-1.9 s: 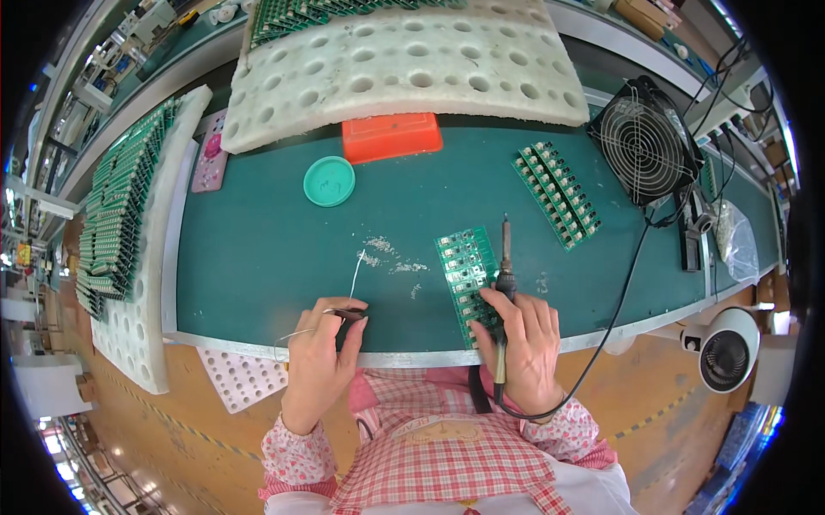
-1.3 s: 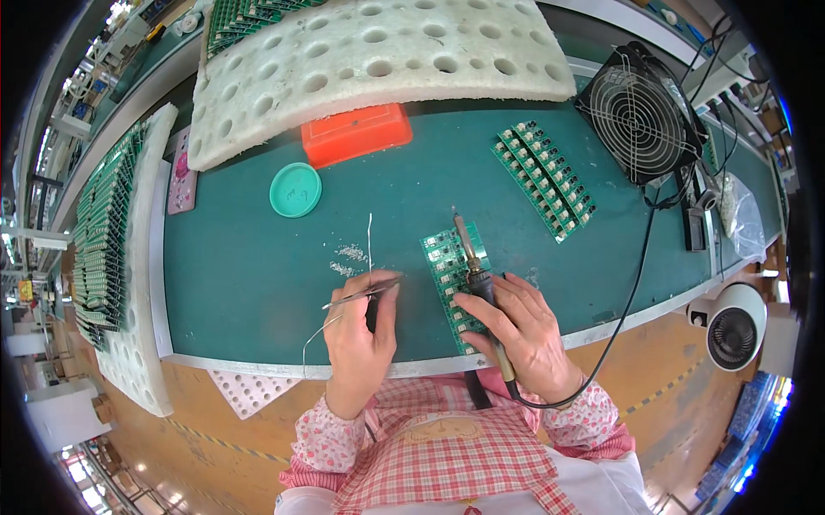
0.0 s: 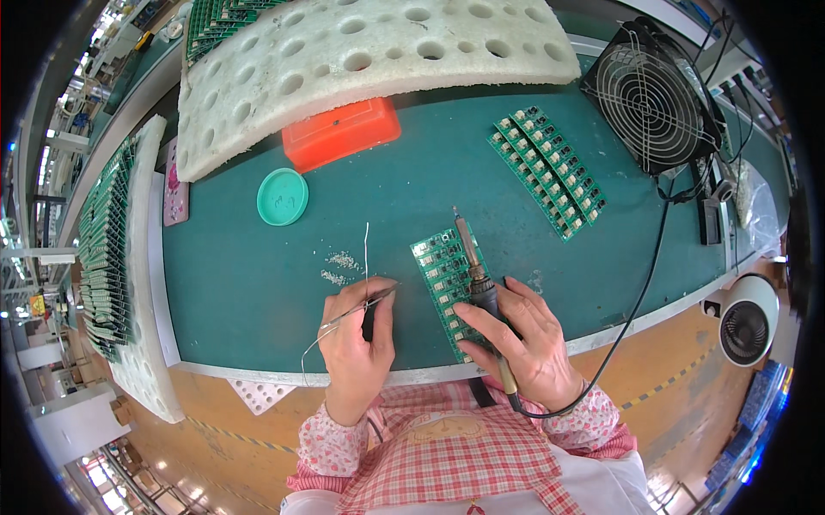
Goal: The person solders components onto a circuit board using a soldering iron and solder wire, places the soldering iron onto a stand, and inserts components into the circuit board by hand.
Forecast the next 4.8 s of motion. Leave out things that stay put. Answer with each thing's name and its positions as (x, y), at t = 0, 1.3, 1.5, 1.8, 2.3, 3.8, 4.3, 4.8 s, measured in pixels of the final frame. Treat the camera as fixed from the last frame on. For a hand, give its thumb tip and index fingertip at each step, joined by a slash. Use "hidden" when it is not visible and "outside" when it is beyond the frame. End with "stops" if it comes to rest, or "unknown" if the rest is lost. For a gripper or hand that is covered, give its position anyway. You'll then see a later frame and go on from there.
soldering iron: hidden (535, 288) (543, 284) (537, 285) (536, 271) (532, 260) (525, 309) (512, 320)
metal tweezers: (363, 305) (387, 268) (389, 271) (391, 271) stops
solder wire: (346, 313) (364, 278) (367, 280) (370, 280) stops
left hand: (383, 298)/(385, 290) (406, 263)/(407, 253) (410, 263)/(406, 258) (411, 263)/(406, 261) (411, 265)/(410, 255) stops

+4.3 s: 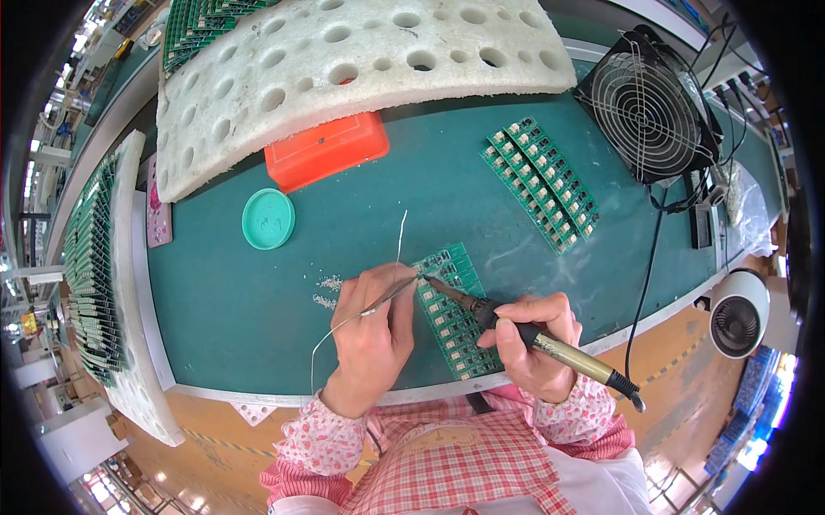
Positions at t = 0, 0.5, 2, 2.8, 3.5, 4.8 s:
soldering iron: (522, 330) (509, 340) (532, 334) stops
metal tweezers: (391, 295) (391, 295) (334, 316) (347, 322) (352, 320) (389, 313)
solder wire: (367, 306) (368, 307) (317, 328) (332, 329) (337, 328) (371, 322)
left hand: (405, 286)/(406, 277) (403, 289)/(408, 275) (360, 311)/(356, 302) (366, 307)/(367, 301) (371, 306)/(373, 299) (407, 302)/(413, 289)
right hand: (485, 320)/(507, 310) (466, 331)/(486, 317) (508, 335)/(532, 319) unknown

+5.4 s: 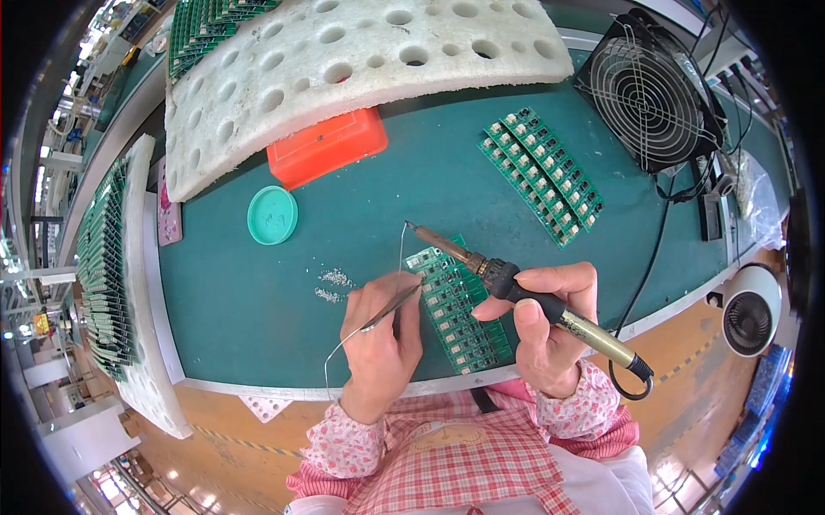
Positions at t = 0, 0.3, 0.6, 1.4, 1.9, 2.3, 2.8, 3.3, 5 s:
soldering iron: (526, 294) (525, 294) (534, 328) (513, 342) (522, 339) (551, 332) (549, 328) (548, 328) (543, 334)
metal tweezers: (392, 305) (392, 305) (393, 305) (394, 305) (395, 304) (336, 321) (348, 320) (352, 320) (394, 317)
solder wire: (373, 317) (373, 317) (372, 317) (374, 318) (373, 318) (323, 326) (334, 331) (336, 331) (374, 330)
left hand: (410, 297)/(413, 281) (409, 297)/(414, 282) (409, 292)/(412, 284) (410, 292)/(410, 286) (411, 296)/(414, 278) (366, 305)/(363, 298) (369, 308)/(370, 298) (370, 306)/(372, 303) (413, 306)/(418, 294)
right hand: (503, 307)/(526, 278) (508, 307)/(526, 280) (507, 319)/(526, 309) (480, 330)/(499, 320) (488, 329)/(508, 320) (527, 329)/(548, 317) (532, 324)/(551, 312) (528, 326)/(551, 311) (531, 327)/(544, 316)

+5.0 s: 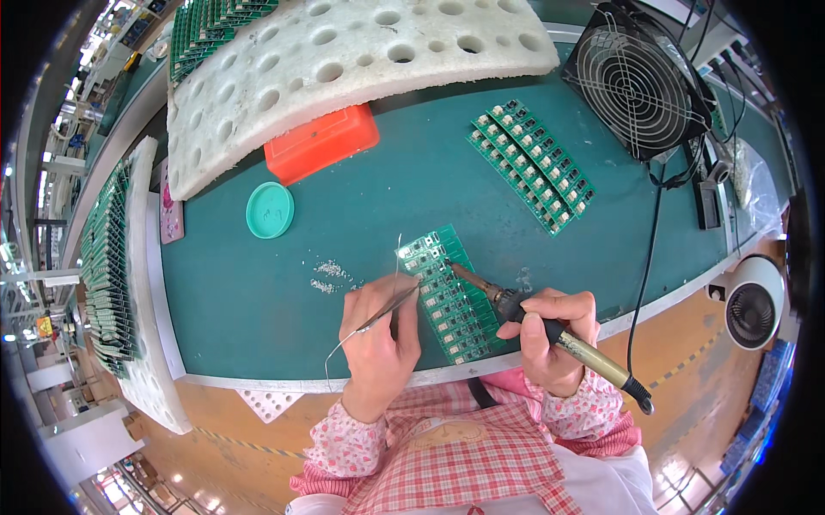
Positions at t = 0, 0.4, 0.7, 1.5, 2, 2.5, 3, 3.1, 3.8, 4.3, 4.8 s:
soldering iron: (535, 321) (535, 321) (525, 303) (530, 325) (510, 339) (515, 344) (534, 332) stops
metal tweezers: (388, 308) (390, 307) (392, 307) (393, 308) (395, 307) (388, 311) (380, 316) (349, 318) stops
solder wire: (369, 321) (369, 320) (370, 320) (370, 321) (371, 322) (365, 324) (360, 327) (333, 328) stops
right hand: (523, 314)/(535, 303) (517, 317)/(534, 304) (505, 312)/(530, 285) (506, 315)/(525, 304) (471, 331)/(491, 318) (477, 335)/(497, 323) (504, 326)/(529, 313) (506, 325)/(530, 313) stops

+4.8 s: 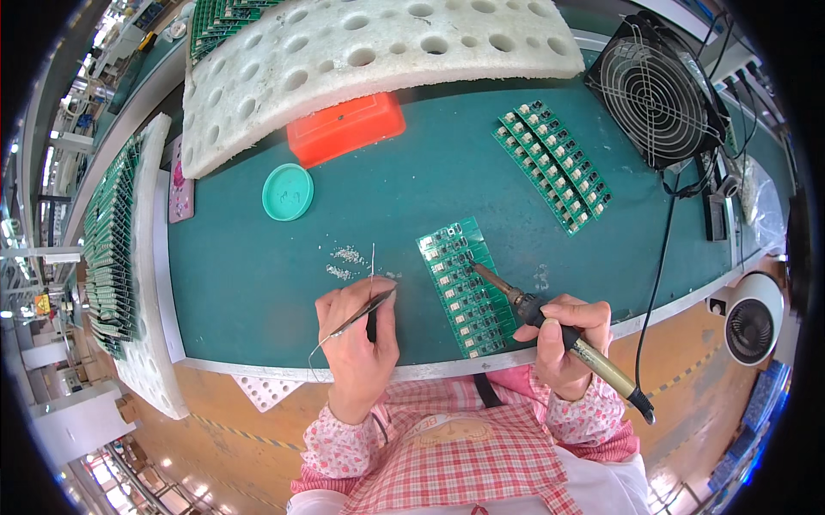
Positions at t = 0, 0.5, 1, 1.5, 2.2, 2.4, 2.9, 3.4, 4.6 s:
soldering iron: (552, 326) (552, 326) (551, 330) (555, 328) (551, 312) (547, 311) (547, 335) (533, 345) (557, 353)
metal tweezers: (363, 312) (399, 315) (407, 311) (406, 311) (408, 312) (409, 312) (410, 313) (412, 311) (418, 305)
solder wire: (348, 321) (382, 323) (389, 321) stops
left hand: (384, 296)/(387, 290) (423, 303)/(427, 293) (429, 301)/(433, 290) stops
right hand: (529, 321)/(551, 309) (534, 317)/(552, 308) (523, 321)/(547, 309) (527, 321)/(548, 308) (531, 320)/(552, 293) (528, 321)/(549, 293) (524, 325)/(542, 315) (504, 329)/(521, 321) (515, 331)/(528, 324)

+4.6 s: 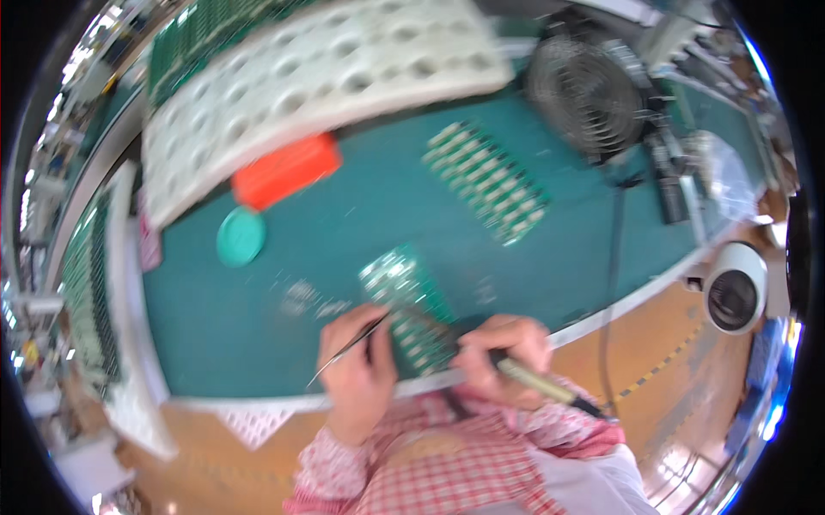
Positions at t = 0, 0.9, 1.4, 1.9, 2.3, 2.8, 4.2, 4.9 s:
soldering iron: (496, 359) (417, 333) (451, 320) (456, 313) (458, 313) (459, 314) (441, 311) (462, 306)
metal tweezers: (361, 335) (378, 389) (295, 358) (310, 335) (314, 328) (316, 327) (310, 331) (328, 344)
solder wire: (338, 355) (339, 394) (287, 365) (293, 346) (294, 342) (293, 343) (294, 345) (312, 353)
green circuit board panel: (410, 306) (391, 316) (398, 310) (390, 312) stops
left hand: (373, 329)/(372, 316) (367, 375)/(373, 368) (314, 350)/(308, 344) (328, 330)/(327, 323) (327, 326)/(328, 319) (328, 326)/(329, 319) (330, 325)/(325, 319) (347, 335)/(347, 329)
right hand: (452, 346)/(461, 337) (410, 359)/(390, 349) (427, 354)/(422, 320) (426, 349)/(426, 312) (429, 348)/(428, 314) (430, 349)/(428, 316) (417, 353)/(414, 312) (431, 343)/(433, 304)

